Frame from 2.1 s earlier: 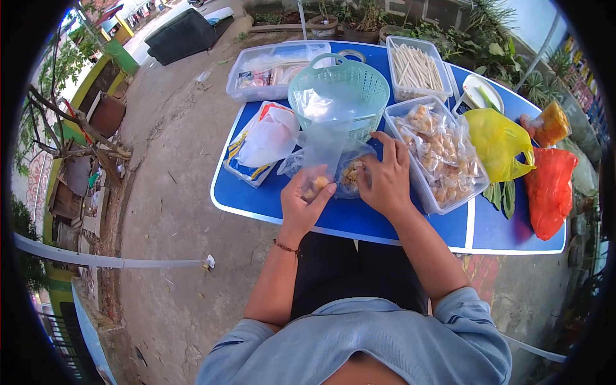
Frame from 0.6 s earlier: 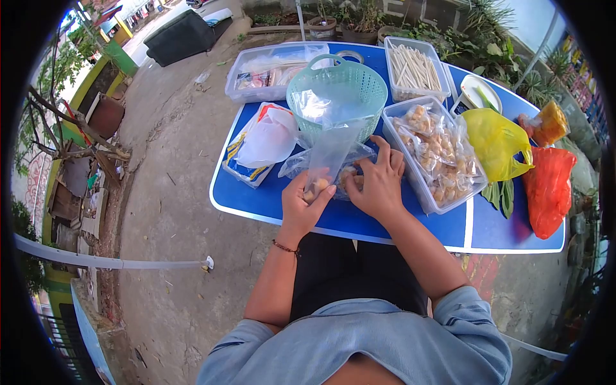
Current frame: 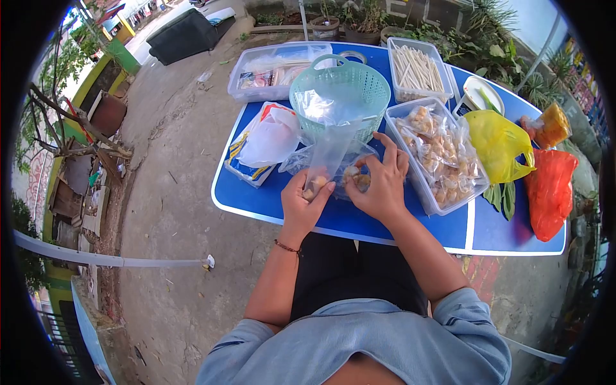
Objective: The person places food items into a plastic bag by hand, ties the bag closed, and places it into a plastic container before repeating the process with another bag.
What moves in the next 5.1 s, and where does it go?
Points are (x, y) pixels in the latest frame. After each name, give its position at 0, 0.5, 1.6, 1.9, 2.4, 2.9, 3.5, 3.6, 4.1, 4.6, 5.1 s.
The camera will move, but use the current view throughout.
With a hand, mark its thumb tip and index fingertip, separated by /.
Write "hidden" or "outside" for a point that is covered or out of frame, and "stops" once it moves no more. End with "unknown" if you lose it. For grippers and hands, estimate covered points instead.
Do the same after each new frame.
small clear plastic bag: (327, 161) (329, 160) (334, 162) (327, 162) (329, 168) (338, 166) (340, 163) (340, 164) (336, 172) (343, 175) (337, 183)
golden snack piece: (362, 181) (360, 179) (348, 150) (325, 180) hidden hidden hidden hidden hidden hidden hidden
left hand: (332, 185)/(324, 171) (330, 182)/(321, 174) (338, 190)/(330, 176) (337, 190)/(328, 172) (332, 190)/(328, 177) (334, 191)/(325, 175) (327, 183)/(321, 174) (326, 183)/(321, 174) (336, 201)/(333, 185) (345, 209)/(337, 190) (353, 199)/(351, 187)
right hand: (354, 180)/(363, 167) (361, 185)/(370, 174) (356, 138)/(365, 131) (371, 124)/(378, 127) (337, 177)/(346, 150) (342, 173)/(345, 163) (340, 172)/(342, 169) (337, 175)/(340, 173) (352, 172)/(344, 165) (365, 157)/(362, 156) (349, 179)/(344, 176)

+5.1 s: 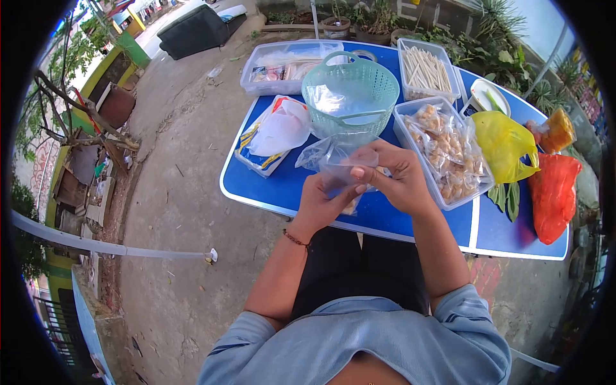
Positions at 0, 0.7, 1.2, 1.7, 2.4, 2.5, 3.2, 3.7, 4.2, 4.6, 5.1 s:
small clear plastic bag: (346, 173) (371, 183) (371, 187) (363, 195) (377, 225) (380, 219) (370, 182) (385, 205) (366, 202) (348, 185) (379, 224)
left hand: (361, 190)/(360, 178) (373, 195)/(370, 187) (381, 202)/(379, 196) (369, 208)/(370, 205) (367, 227)/(362, 233) (370, 226)/(366, 225) (353, 186)/(360, 171) (362, 187)/(363, 182) (369, 192)/(381, 187) (349, 185)/(367, 196) (372, 231)/(363, 231)
right hand: (358, 168)/(353, 165) (388, 187)/(412, 176) (418, 173)/(424, 169) (381, 218)/(361, 189) (392, 228)/(400, 221) (395, 224)/(403, 219) (378, 221)/(368, 236) (372, 226)/(356, 227) (377, 220)/(369, 203) (382, 216)/(381, 201) (390, 226)/(389, 216)

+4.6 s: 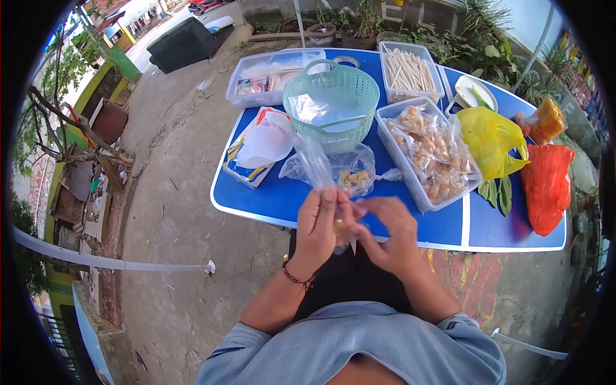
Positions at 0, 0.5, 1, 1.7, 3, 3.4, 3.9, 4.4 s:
small clear plastic bag: (329, 193) (364, 229) (354, 208) (378, 243) (363, 216) (369, 225) (364, 237) (364, 243)
left hand: (330, 193)/(349, 202) (357, 236)/(348, 236) (339, 202)/(349, 191) (365, 231)/(367, 222) (360, 212)/(361, 206) (363, 220)/(367, 212) (359, 219)/(366, 219) (369, 219)/(370, 210)
right hand: (365, 221)/(363, 206) (376, 230)/(374, 220) (376, 226)/(371, 210) (374, 231)/(372, 223) (371, 218)/(374, 211) (378, 212)/(379, 207) (374, 224)/(375, 214) (380, 212)/(381, 212)

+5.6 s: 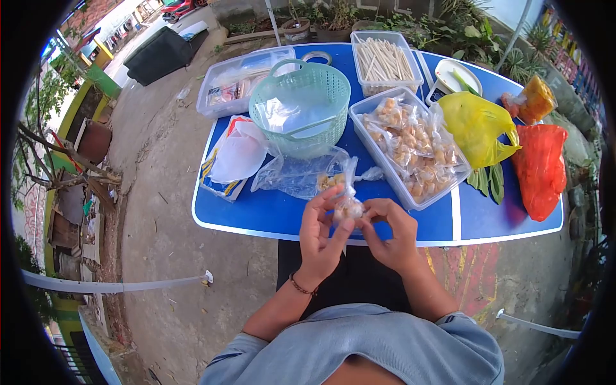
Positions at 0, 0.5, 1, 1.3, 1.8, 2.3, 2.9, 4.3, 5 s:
small clear plastic bag: (347, 204) (409, 112) (403, 91) (405, 91) (403, 91) (403, 90) (399, 103) stops
left hand: (351, 214)/(342, 199) (408, 136)/(407, 111) (404, 137)/(397, 103) (402, 137)/(397, 104) unknown
right hand: (362, 220)/(366, 211) (424, 121)/(419, 111) (410, 127)/(409, 104) (409, 127)/(408, 105) (409, 127)/(408, 105) (410, 128)/(408, 105) (411, 127)/(410, 112) (340, 185)/(344, 157) (348, 173)/(346, 164)

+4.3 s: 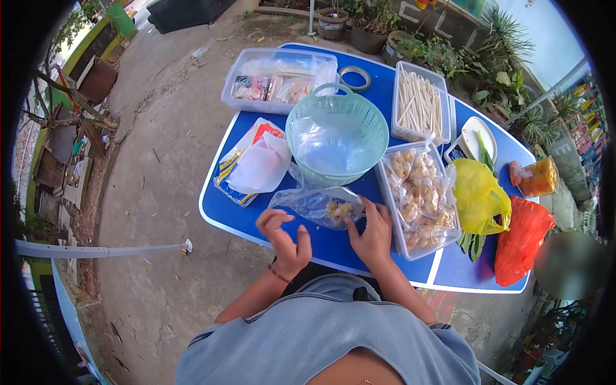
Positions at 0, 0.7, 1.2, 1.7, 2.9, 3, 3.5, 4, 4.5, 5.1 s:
large crumpled clear bag of snack pieces: (323, 207) (335, 207) (331, 205) (337, 210) (344, 204) (344, 204) (340, 215) (339, 213) (344, 208) (340, 202)
left hand: (299, 227)/(289, 212) (314, 217)/(325, 198) (334, 220)/(338, 210) (337, 226)/(341, 218) (331, 211)/(340, 204) (331, 209)/(340, 198) (336, 220)/(338, 212) (335, 220)/(338, 209) (344, 219)/(347, 208) (343, 207)/(344, 205)
right hand: (351, 220)/(362, 198) (362, 216)/(363, 207) (356, 221)/(354, 209) (350, 226)/(349, 209) (360, 213)/(356, 203) (359, 215)/(356, 203) (350, 224)/(348, 212) (354, 222)/(357, 205) (355, 220)/(358, 208) (352, 205)/(347, 216)

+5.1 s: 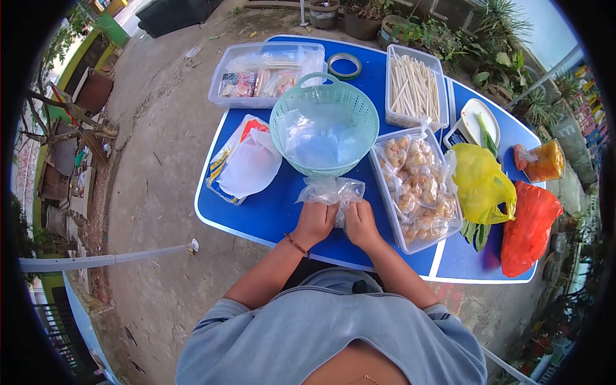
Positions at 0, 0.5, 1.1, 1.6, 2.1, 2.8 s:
large crumpled clear bag of snack pieces: (333, 195) (332, 192) (316, 202) (318, 203) (326, 204) (324, 205)
left hand: (336, 201)/(338, 198) (326, 186)/(327, 196) (294, 192)/(314, 194) (306, 198)/(312, 190) (314, 214)/(315, 202) (308, 213)/(263, 185)
right hand: (346, 198)/(342, 209) (349, 192)/(346, 202) (339, 231)/(354, 187) (354, 224)/(349, 202) (346, 226)/(348, 219) (358, 224)/(351, 206)

